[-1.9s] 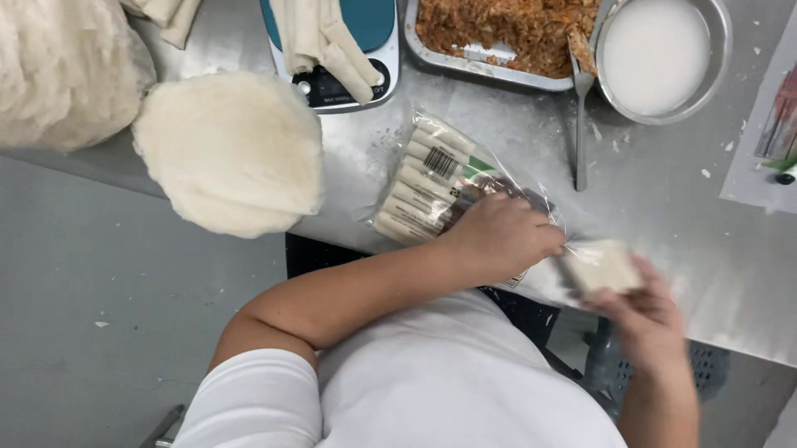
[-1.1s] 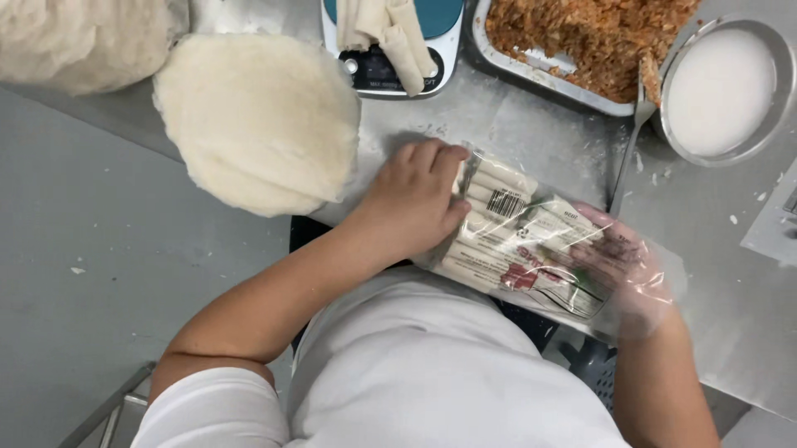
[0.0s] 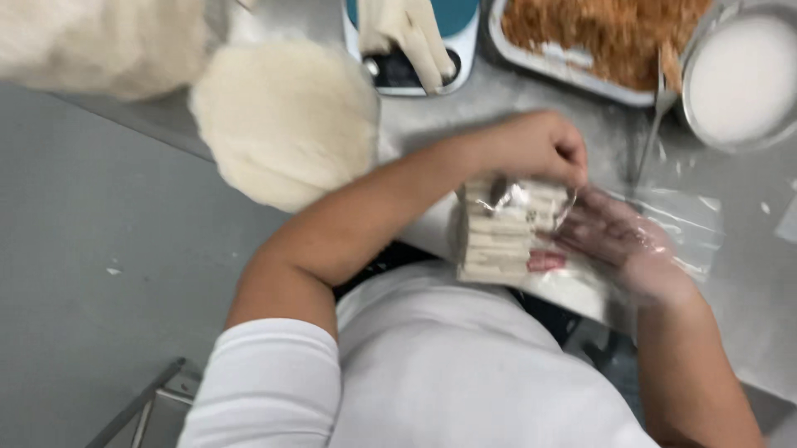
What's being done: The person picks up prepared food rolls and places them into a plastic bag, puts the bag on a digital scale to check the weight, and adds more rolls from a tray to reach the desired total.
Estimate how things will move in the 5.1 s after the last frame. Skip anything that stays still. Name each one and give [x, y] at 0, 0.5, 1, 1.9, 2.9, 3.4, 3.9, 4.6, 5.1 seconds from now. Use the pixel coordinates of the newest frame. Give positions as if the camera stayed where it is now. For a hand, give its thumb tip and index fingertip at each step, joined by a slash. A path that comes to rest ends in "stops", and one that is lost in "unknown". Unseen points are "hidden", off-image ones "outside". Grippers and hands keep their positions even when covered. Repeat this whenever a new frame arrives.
clear printed plastic bag of rolls: [560, 243] [549, 249] [541, 247] [529, 237] [514, 243] [514, 246] [569, 244] [645, 232] [694, 204]
left hand: [586, 195]/[580, 188] [593, 195]/[591, 189] [456, 210]/[470, 165] [433, 200]/[464, 153] [402, 212]/[451, 160] [403, 206]/[448, 155] [547, 182]/[532, 186] [538, 165]/[557, 143] [449, 142]/[457, 129]
right hand: [574, 237]/[564, 199] [550, 199]/[541, 173] [543, 217]/[525, 189] [557, 251]/[547, 211] [560, 285]/[532, 258] [556, 301]/[524, 284] [682, 332]/[662, 305] [681, 190]/[701, 176] [772, 146]/[734, 171]

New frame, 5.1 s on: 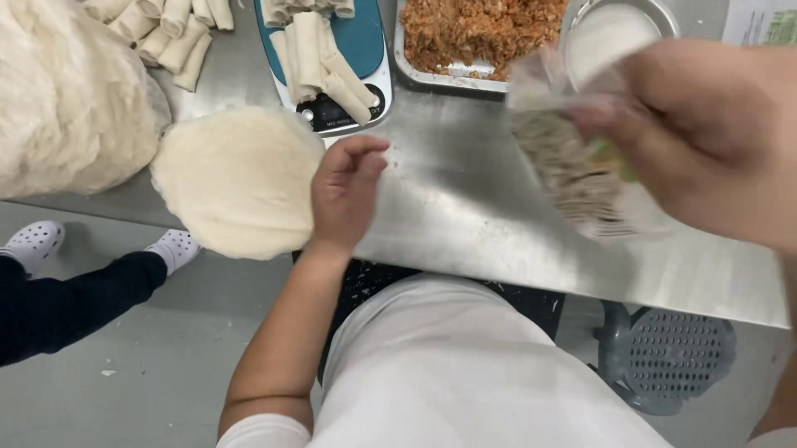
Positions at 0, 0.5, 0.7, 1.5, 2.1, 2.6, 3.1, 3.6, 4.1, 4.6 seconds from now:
clear printed plastic bag of rolls: [579, 156] [468, 189] [462, 183] [459, 190] [450, 176] [463, 181] [452, 176] [446, 169] stops
bunch of white spring rolls: hidden hidden hidden hidden hidden hidden hidden [333, 82] [387, 146] [390, 169]
left hand: [375, 155]/[380, 143] [497, 242]/[499, 246] [491, 231]/[495, 237] [373, 197]/[344, 170] [473, 276]/[465, 283] [472, 257]/[473, 267] [477, 268]/[473, 279] [340, 131]/[329, 110] [376, 150]/[377, 127] [406, 195]/[384, 138]
right hand: [613, 95]/[596, 121] [591, 254]/[603, 229] [582, 259]/[568, 253] [461, 274]/[451, 239] [414, 220]/[403, 197] [413, 207]/[430, 187] [441, 237]/[424, 197] [454, 122]/[432, 95] [407, 136]/[412, 111] [396, 212]/[414, 151]

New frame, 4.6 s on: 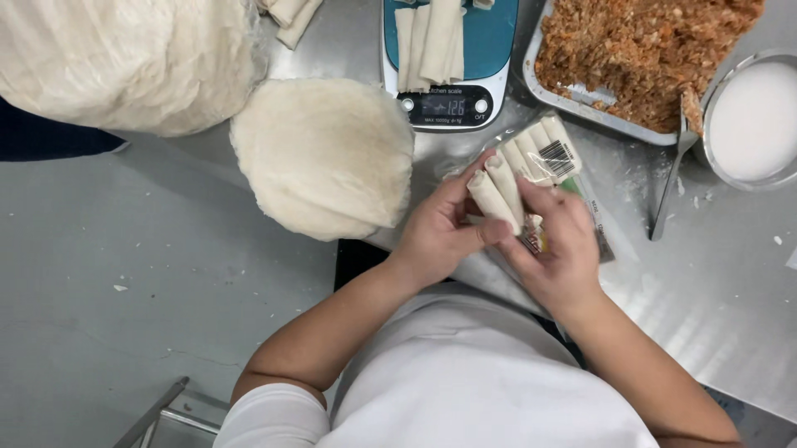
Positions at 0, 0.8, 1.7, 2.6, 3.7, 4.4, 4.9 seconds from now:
clear printed plastic bag of rolls: [554, 187] [554, 187] [554, 187] [554, 187] [554, 187] [554, 187] [526, 202]
bunch of white spring rolls: [497, 195] [464, 198] [396, 78] [395, 101] [461, 139] [538, 247] [703, 325]
left hand: [507, 227]/[495, 158] [489, 207]/[481, 170] [426, 88]/[421, 69] [437, 117]/[435, 89] [473, 159]/[465, 141] [579, 255]/[570, 225] [550, 282]/[548, 278]
right hand: [488, 240]/[526, 182] [470, 244]/[487, 187] [476, 56]/[490, 44] [451, 115]/[443, 78] [510, 167]/[511, 129] [561, 273]/[578, 232] [696, 365]/[729, 311]

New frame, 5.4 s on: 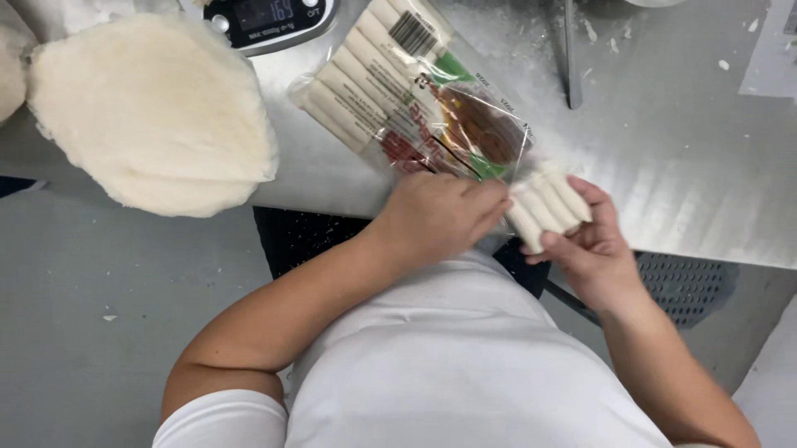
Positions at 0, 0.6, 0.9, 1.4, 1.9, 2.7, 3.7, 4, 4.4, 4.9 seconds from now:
clear printed plastic bag of rolls: [423, 109] [397, 131] [405, 138] [403, 118] [260, 157] stops
bunch of white spring rolls: [544, 207] [413, 153] [426, 185] hidden hidden hidden hidden hidden hidden hidden
bunch of white spring rolls: outside outside outside outside outside outside [207, 133] [238, 81] [225, 126] [214, 154]
left hand: [502, 208]/[490, 202] [504, 262]/[511, 239] [422, 217]/[406, 127] [466, 238]/[474, 135] outside outside [218, 120]/[205, 92] [236, 82]/[233, 57] [229, 118]/[226, 98] [216, 136]/[215, 104]
right hand: [545, 245]/[560, 186] [432, 200]/[440, 119] [460, 189]/[446, 150] [594, 136]/[574, 117] outside outside [251, 53]/outside [256, 109]/[239, 47] [276, 174]/[248, 130] [313, 67]/[308, 40]

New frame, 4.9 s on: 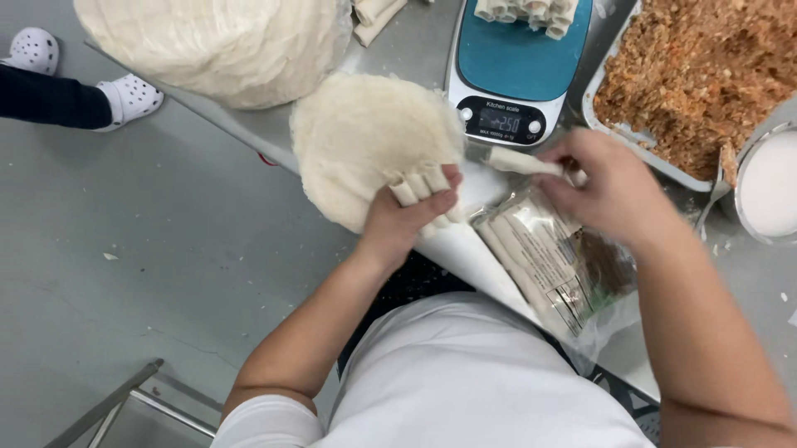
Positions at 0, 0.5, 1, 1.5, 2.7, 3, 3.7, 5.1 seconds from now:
clear printed plastic bag of rolls: [554, 261] [554, 261] [554, 261] [644, 253] [595, 258] [602, 262] [582, 270] [567, 268]
bunch of white spring rolls: [426, 199] [542, 235] [621, 252] [612, 336] [609, 262] [591, 251] [566, 245] hidden
left hand: [458, 196]/[456, 170] [588, 254]/[573, 232] [679, 299]/[658, 273] [677, 330]/[643, 314] [531, 294]/[538, 207] [531, 295]/[538, 209] [522, 305]/[517, 225] [541, 294]/[535, 200]
right hand: [542, 181]/[548, 163] [579, 259]/[598, 227] [633, 307]/[669, 251] [625, 370]/[635, 320] [620, 292]/[639, 247] [604, 273]/[619, 231] [605, 276]/[595, 230] [598, 307]/[587, 270]

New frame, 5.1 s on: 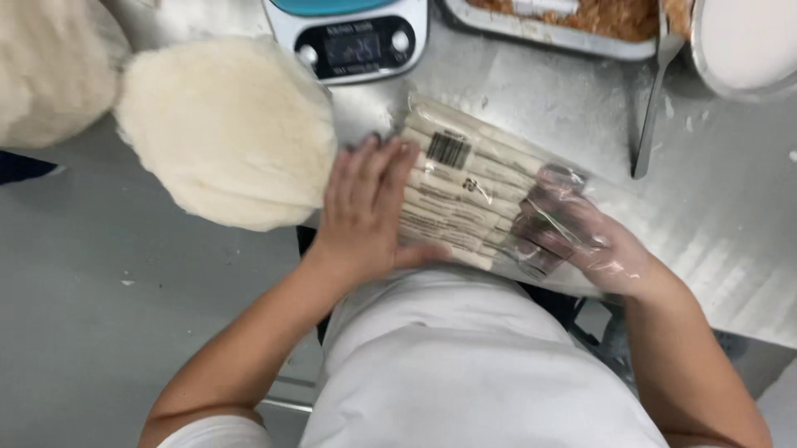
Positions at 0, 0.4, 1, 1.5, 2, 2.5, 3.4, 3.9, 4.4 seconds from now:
clear printed plastic bag of rolls: [504, 202] [497, 193] [497, 193] [497, 193] [497, 193] [497, 193] [497, 193] [496, 206] [472, 194]
single white spring roll: hidden hidden hidden hidden hidden hidden outside outside [586, 223]
left hand: [448, 258]/[411, 150] outside outside outside outside outside outside [552, 188]/[544, 183] [601, 191]/[580, 203]
right hand: [544, 238]/[531, 196] [660, 221]/[646, 221] [699, 184]/[688, 179] [629, 164]/[614, 146] [375, 108]/[361, 35] [363, 89]/[354, 8] outside [763, 59]/outside [576, 238]/[600, 242]

